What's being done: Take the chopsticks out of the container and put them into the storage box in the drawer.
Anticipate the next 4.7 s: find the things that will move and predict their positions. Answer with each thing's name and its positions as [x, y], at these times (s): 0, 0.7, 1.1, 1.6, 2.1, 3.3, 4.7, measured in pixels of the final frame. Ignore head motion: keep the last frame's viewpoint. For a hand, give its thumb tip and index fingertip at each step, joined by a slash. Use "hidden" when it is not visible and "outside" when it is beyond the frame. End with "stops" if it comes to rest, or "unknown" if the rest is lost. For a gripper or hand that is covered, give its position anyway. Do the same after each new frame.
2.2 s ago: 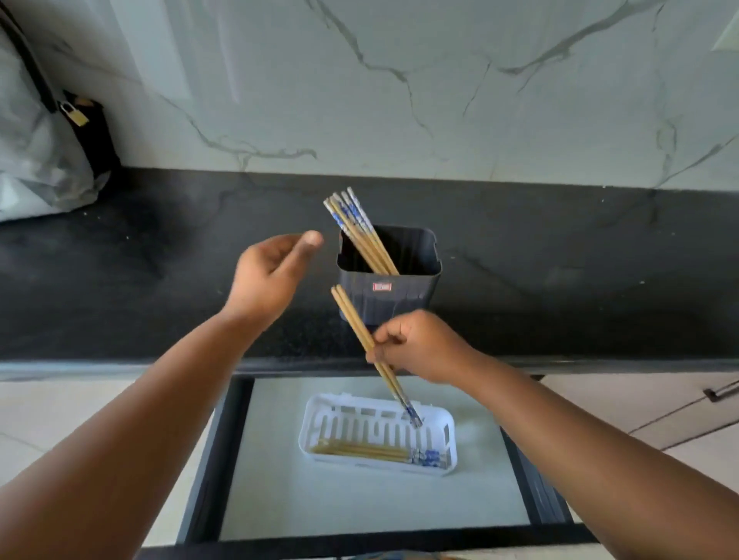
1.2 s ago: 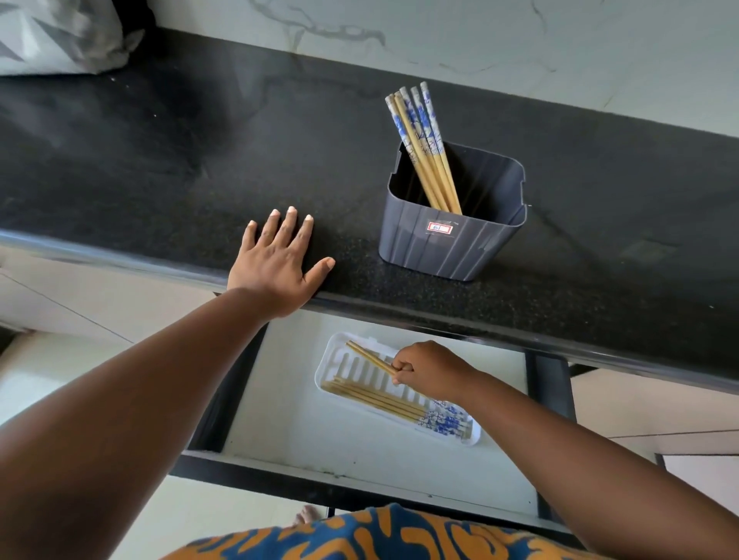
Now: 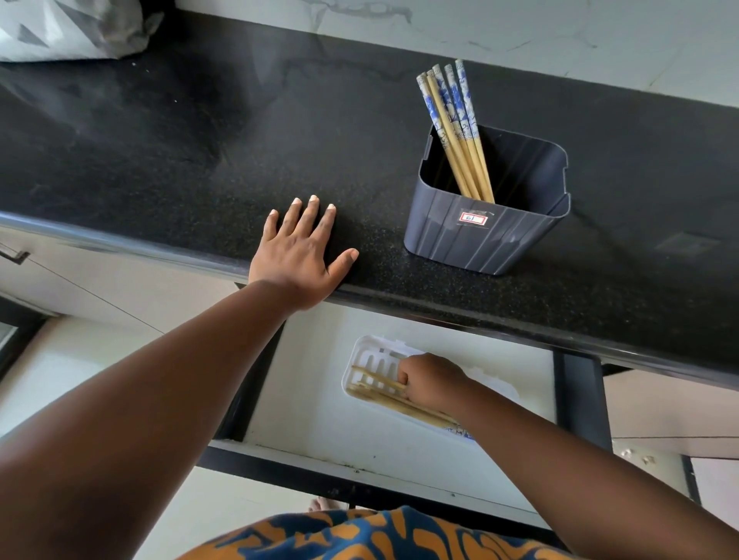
pair of wooden chopsticks with blue-patterned ends: [404, 389] [405, 394] [407, 400] [431, 412] hidden hidden hidden
pair of wooden chopsticks with blue-patterned ends: hidden hidden hidden hidden hidden [504, 132] outside
left hand: [351, 249]/[327, 204] [351, 248]/[328, 204] [351, 250]/[328, 205] [353, 249]/[330, 203] [359, 244]/[329, 204] [393, 248]/[374, 204] outside
right hand: [414, 386]/[409, 390] [421, 397]/[420, 401] [421, 387]/[409, 387] [447, 373]/[429, 366] [544, 139]/[533, 129] [501, 169]/[507, 176] [547, 24]/[532, 14]

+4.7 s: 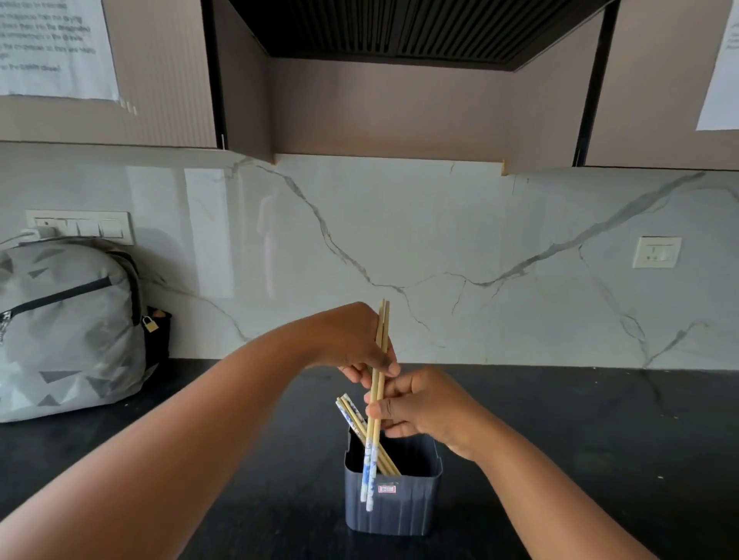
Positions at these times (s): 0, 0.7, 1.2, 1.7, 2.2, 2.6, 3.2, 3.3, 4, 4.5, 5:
pair of wooden chopsticks with blue-patterned ends: [375, 404] [387, 425] [394, 424] [410, 517] outside outside outside outside outside hidden hidden
left hand: [397, 369]/[392, 367] [406, 375]/[397, 380] [408, 371]/[395, 375] [353, 391]/[343, 408] [314, 525]/[286, 488] stops
right hand: [369, 412]/[366, 404] [378, 417]/[377, 414] [385, 416]/[383, 411] [402, 529]/[410, 531] outside outside outside outside [386, 473]/[380, 471] [378, 451]/[385, 457] [377, 451]/[374, 452]

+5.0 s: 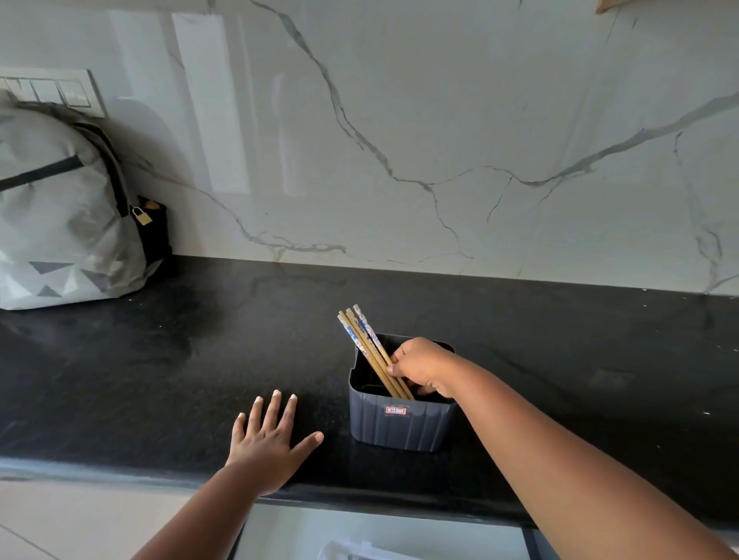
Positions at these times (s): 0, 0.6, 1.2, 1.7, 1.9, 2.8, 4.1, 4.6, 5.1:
pair of wooden chopsticks with blue-patterned ends: [387, 360] [396, 346] [412, 324] [409, 340] [396, 333] [413, 360] [404, 499] outside outside
left hand: [319, 434]/[291, 391] [320, 434]/[291, 391] [364, 345]/[383, 294] [412, 346]/[431, 342] [405, 304]/[405, 302] [421, 273]/[418, 272] [329, 324]/[338, 353] [305, 435]/[281, 397] [305, 436]/[281, 398]
right hand: [387, 368]/[384, 368] [392, 358]/[391, 357] [404, 301]/[401, 304] [411, 331]/[411, 362] [426, 345]/[417, 332] [402, 384]/[395, 371] [398, 520]/[398, 516] outside outside

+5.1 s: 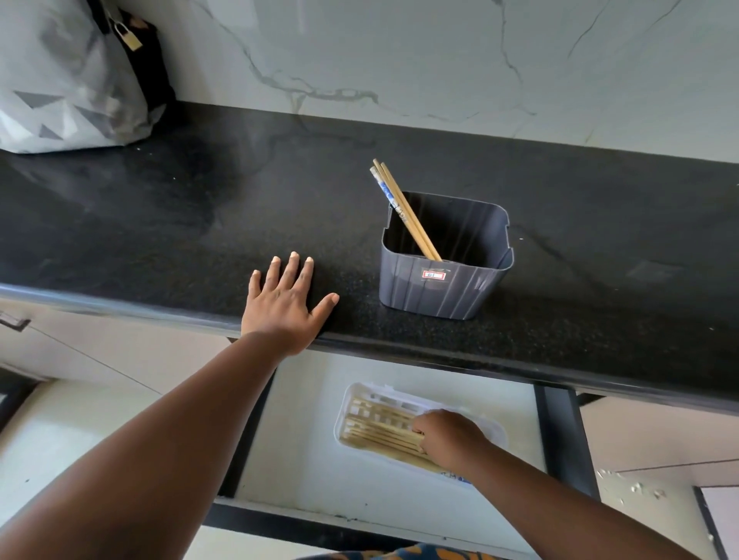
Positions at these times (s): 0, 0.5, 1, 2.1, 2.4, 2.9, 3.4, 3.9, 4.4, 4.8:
pair of wooden chopsticks with blue-patterned ends: [411, 219] [411, 219] [411, 219] [413, 222] [420, 221] [490, 132] [476, 129] [460, 136] [465, 178] [467, 198]
left hand: [333, 293]/[307, 256] [332, 293]/[308, 255] [332, 293]/[309, 256] [332, 293]/[307, 254] [333, 292]/[307, 254] [337, 291]/[304, 259] [495, 125]/[511, 97] [462, 114]/[486, 117] [475, 167]/[518, 151] [487, 180]/[524, 172]
right hand: [432, 441]/[422, 435] [431, 431]/[421, 426] [423, 428]/[414, 422] [418, 232]/[427, 230] [426, 225]/[430, 227] [483, 112]/[481, 135] [488, 68]/[481, 88] [550, 71]/[472, 59] [491, 159]/[438, 142] [488, 183]/[444, 158]

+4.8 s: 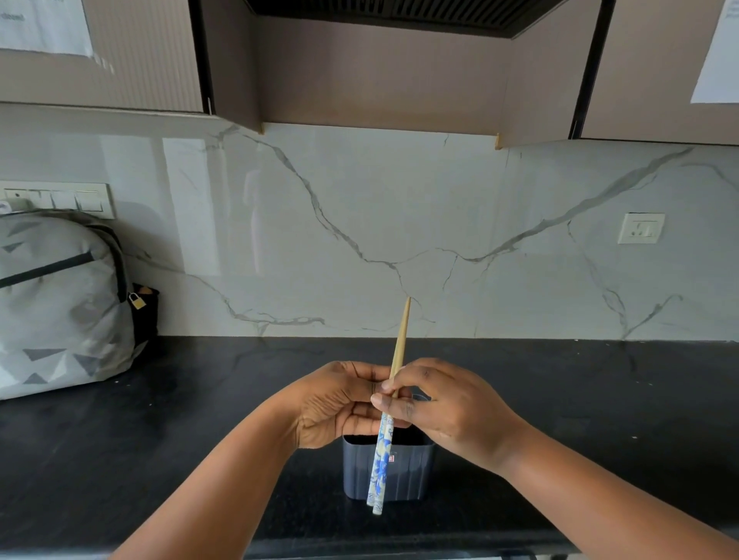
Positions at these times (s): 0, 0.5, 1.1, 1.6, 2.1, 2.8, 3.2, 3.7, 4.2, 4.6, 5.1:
pair of wooden chopsticks with blue-patterned ends: [389, 405] [394, 386] [402, 398] [405, 392] outside outside outside outside outside outside hidden
left hand: [395, 397]/[413, 389] [401, 384]/[404, 378] [407, 403]/[410, 396] [412, 408]/[413, 399] [326, 464]/[294, 443] [319, 484]/[284, 449] stops
right hand: [396, 398]/[374, 387] [407, 352]/[404, 342] [405, 357]/[402, 353] [404, 369]/[403, 371] outside outside outside outside outside [382, 402]/[379, 408] [366, 412]/[373, 415]

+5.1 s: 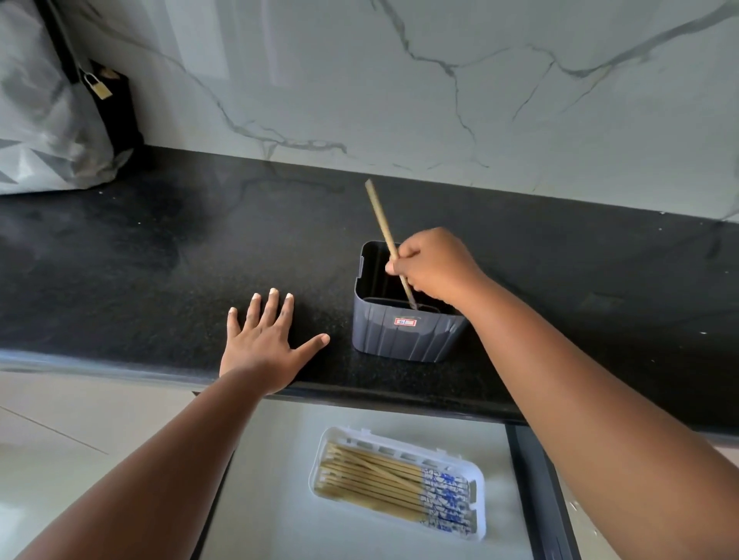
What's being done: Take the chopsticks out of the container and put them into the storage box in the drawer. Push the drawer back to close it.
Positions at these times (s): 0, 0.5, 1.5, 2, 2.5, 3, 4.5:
single wooden chopstick with blue-patterned end: [394, 252] [456, 165] [393, 471] [392, 473] hidden hidden hidden
kitchen drawer with black handle: [372, 494] [372, 494] [372, 494] [372, 494] [372, 494] [371, 513] [375, 443]
left hand: [324, 333]/[289, 290] [324, 334]/[287, 290] [325, 335]/[289, 292] [325, 335]/[289, 292] [312, 359]/[286, 317] outside/[301, 513] outside/[312, 463]
right hand: [388, 265]/[396, 269] [447, 206]/[435, 167] [406, 491]/[398, 495] [407, 498]/[406, 503] [403, 524]/[407, 509] outside/[450, 547] outside/[502, 489]

